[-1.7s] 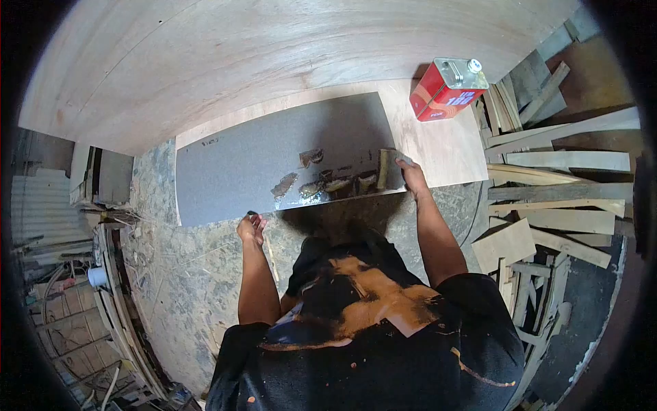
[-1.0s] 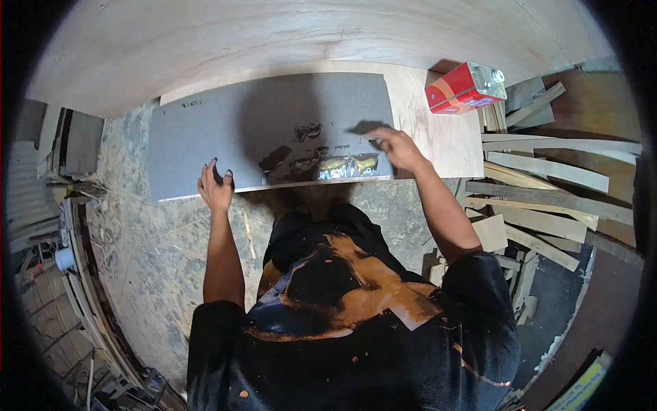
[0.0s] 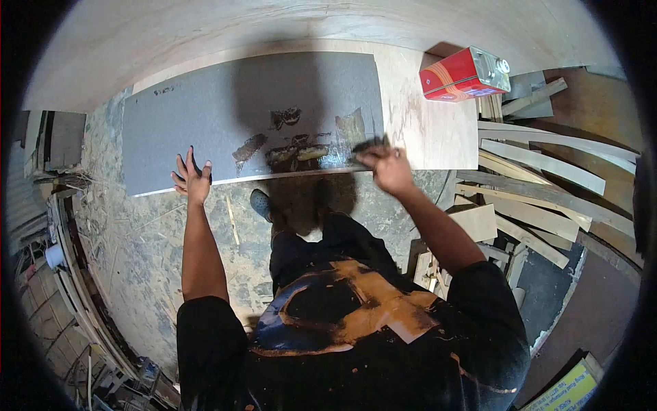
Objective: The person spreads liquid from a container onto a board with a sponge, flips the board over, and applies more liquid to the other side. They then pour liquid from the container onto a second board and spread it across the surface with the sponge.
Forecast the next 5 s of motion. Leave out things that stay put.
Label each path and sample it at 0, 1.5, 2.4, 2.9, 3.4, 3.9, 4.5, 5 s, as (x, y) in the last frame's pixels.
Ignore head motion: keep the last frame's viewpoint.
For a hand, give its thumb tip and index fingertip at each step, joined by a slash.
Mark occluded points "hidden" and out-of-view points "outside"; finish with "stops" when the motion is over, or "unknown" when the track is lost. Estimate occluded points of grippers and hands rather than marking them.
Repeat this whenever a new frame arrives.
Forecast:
grey laminate sheet: hidden (258, 119) (258, 119) (259, 119) (258, 117) (252, 118) (245, 120) (244, 121)
flat grey spreader sponge with yellow edge: (368, 152) (368, 146) (292, 119) (381, 118) (358, 129) (366, 127) (352, 125) (323, 82)
right hand: (376, 166)/(360, 156) (380, 154)/(367, 147) (306, 123)/(294, 124) (398, 118)/(381, 122) (370, 140)/(358, 124) (378, 143)/(366, 128) (349, 132)/(361, 131) (333, 92)/(325, 81)

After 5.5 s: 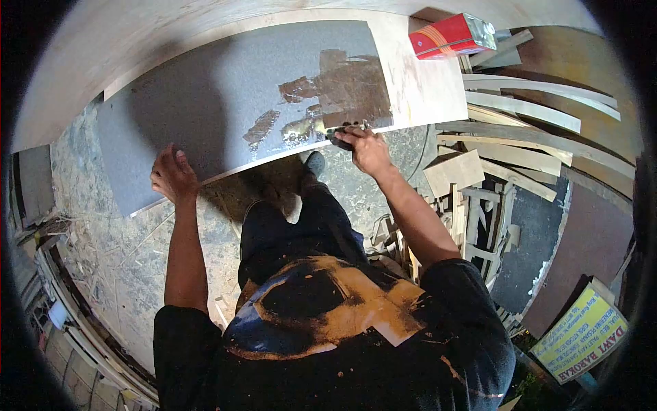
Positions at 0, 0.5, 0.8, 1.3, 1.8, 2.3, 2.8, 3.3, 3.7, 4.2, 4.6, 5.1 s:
grey laminate sheet: (246, 101) (235, 103) (233, 103) (233, 103) (225, 106) (218, 107) (225, 108) (216, 108) (205, 111) (210, 113) (208, 115) (193, 114)
flat grey spreader sponge with yellow edge: (342, 137) (302, 67) (313, 77) (316, 117) (292, 68) (280, 52) (296, 134) (249, 66) (235, 108) (265, 127) (246, 152) (185, 148)
left hand: (181, 153)/(172, 145) (179, 153)/(170, 146) (178, 153)/(169, 145) (181, 153)/(173, 146) (180, 155)/(170, 146) (180, 155)/(171, 146) (181, 155)/(171, 145) (169, 158)/(160, 147) (167, 158)/(159, 149) (169, 159)/(160, 150) (164, 175)/(157, 160) (165, 174)/(159, 160)
right hand: (356, 145)/(339, 134) (313, 78)/(300, 63) (337, 89)/(316, 80) (332, 122)/(315, 116) (306, 77)/(294, 62) (294, 56)/(283, 50) (308, 137)/(296, 131) (264, 76)/(252, 64) (258, 118)/(259, 109) (277, 131)/(269, 123) (256, 156)/(244, 144) (198, 144)/(184, 140)

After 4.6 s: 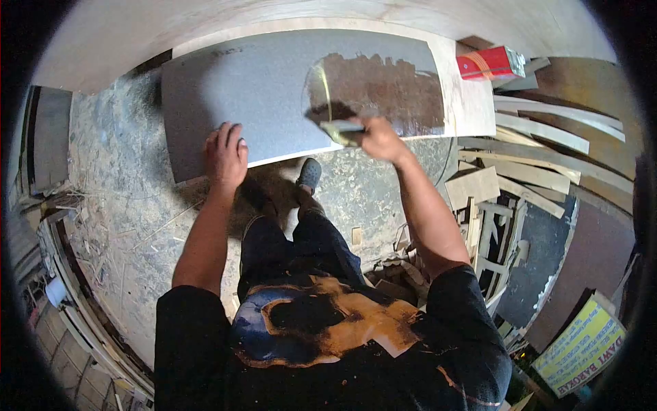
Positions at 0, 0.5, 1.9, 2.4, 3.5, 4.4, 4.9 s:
grey laminate sheet: (303, 92) (287, 89) (285, 89) (288, 91) (270, 90) stops
flat grey spreader sponge with yellow edge: (344, 132) (277, 118) (249, 123) (286, 95) (242, 79) (250, 160) (191, 122)
left hand: (242, 142)/(237, 126) (244, 142)/(237, 127) (241, 140)/(236, 131) (238, 140)/(235, 134) (183, 142)/(175, 130) (176, 147)/(168, 134) (174, 164)/(175, 157)
right hand: (355, 137)/(342, 125) (296, 116)/(277, 111) (260, 118)/(242, 107) (300, 99)/(299, 92) (259, 81)/(251, 70) (264, 171)/(258, 155) (205, 128)/(211, 122)

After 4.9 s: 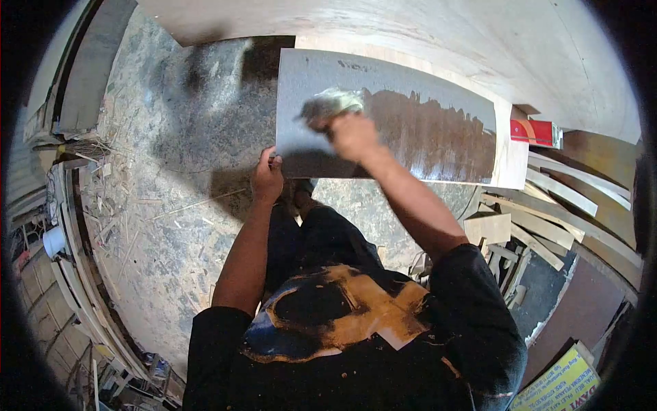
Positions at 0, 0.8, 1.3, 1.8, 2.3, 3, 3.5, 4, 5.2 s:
grey laminate sheet: (388, 121) (389, 128) (382, 120) (383, 121) (387, 123) (380, 120) (384, 122) (384, 122) (415, 128)
flat grey spreader sponge with yellow edge: (319, 121) (338, 187) (292, 125) (320, 105) (308, 207) (287, 99) (291, 136) (286, 189) (458, 201)
left hand: (280, 154)/(275, 146) (274, 159)/(274, 148) (277, 172)/(274, 162) (276, 173)/(276, 163) (272, 172)/(274, 159) (277, 175)/(276, 173) (243, 184)/(252, 183) (230, 191)/(239, 191) (278, 134)/(276, 127)
right hand: (337, 134)/(339, 129) (351, 204)/(338, 194) (304, 128)/(292, 113) (335, 111)/(322, 95) (317, 211)/(306, 203) (297, 110)/(293, 92) (305, 146)/(294, 129) (300, 201)/(290, 192) (459, 213)/(457, 209)

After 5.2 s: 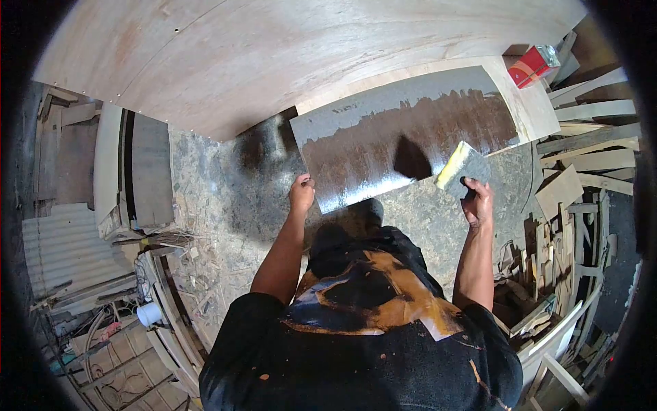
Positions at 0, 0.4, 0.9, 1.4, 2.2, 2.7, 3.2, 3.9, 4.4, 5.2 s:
grey laminate sheet: (409, 129) (404, 127) (408, 136) (423, 154) (525, 273) (547, 213) (498, 164) (418, 129) (432, 121) (438, 117)
flat grey spreader sponge with yellow edge: (463, 171) (461, 196) (456, 307) (469, 325) (504, 392) (555, 362) (602, 255) (559, 131) (495, 102) (491, 109)
left hand: (311, 181)/(309, 177) (304, 136)/(301, 129) (314, 127)/(305, 123) (321, 153)/(329, 157) (507, 299)/(516, 289) (551, 286)/(553, 265) (519, 201)/(502, 189) (477, 138)/(468, 142) (488, 134)/(486, 138) (483, 141)/(482, 143)
right hand: (468, 180)/(467, 178) (465, 206)/(469, 199) (454, 316)/(457, 318) (464, 334)/(469, 333) (500, 399)/(510, 393) (552, 369)/(560, 360) (602, 265)/(604, 255) (564, 136)/(559, 126) (504, 110)/(493, 99) (500, 107)/(490, 104)

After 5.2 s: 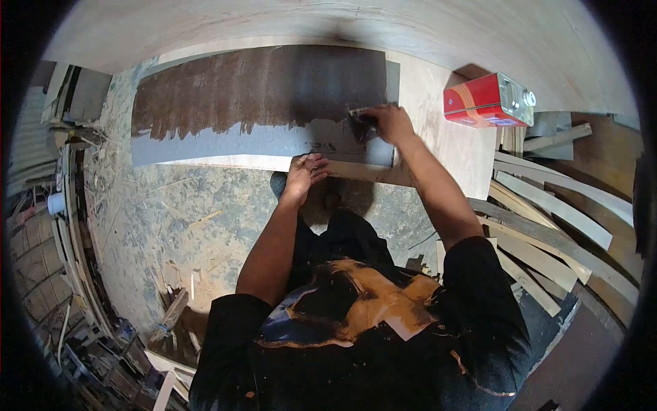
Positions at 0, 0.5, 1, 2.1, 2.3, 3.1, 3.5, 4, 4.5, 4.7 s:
grey laminate sheet: (262, 103) (255, 103) (245, 102) (252, 102) (256, 101) (229, 102) (226, 104) (228, 106) stops
flat grey spreader sponge with yellow edge: (362, 119) (367, 153) (325, 162) (367, 130) (363, 158) (268, 124) (285, 166) (291, 150) (337, 145) (312, 135)
left hand: (312, 152)/(319, 155) (238, 151)/(239, 145) (242, 169)/(241, 157) (242, 166)/(239, 154) (245, 164)/(240, 153) (234, 172)/(233, 156) stops
right hand: (379, 123)/(365, 113) (382, 161)/(369, 146) (334, 168)/(318, 149) (380, 141)/(363, 124) (374, 167)/(360, 151) (279, 133)/(279, 123) (298, 170)/(281, 155) (300, 159)/(287, 147) (343, 157)/(339, 143) (309, 147)/(319, 133)

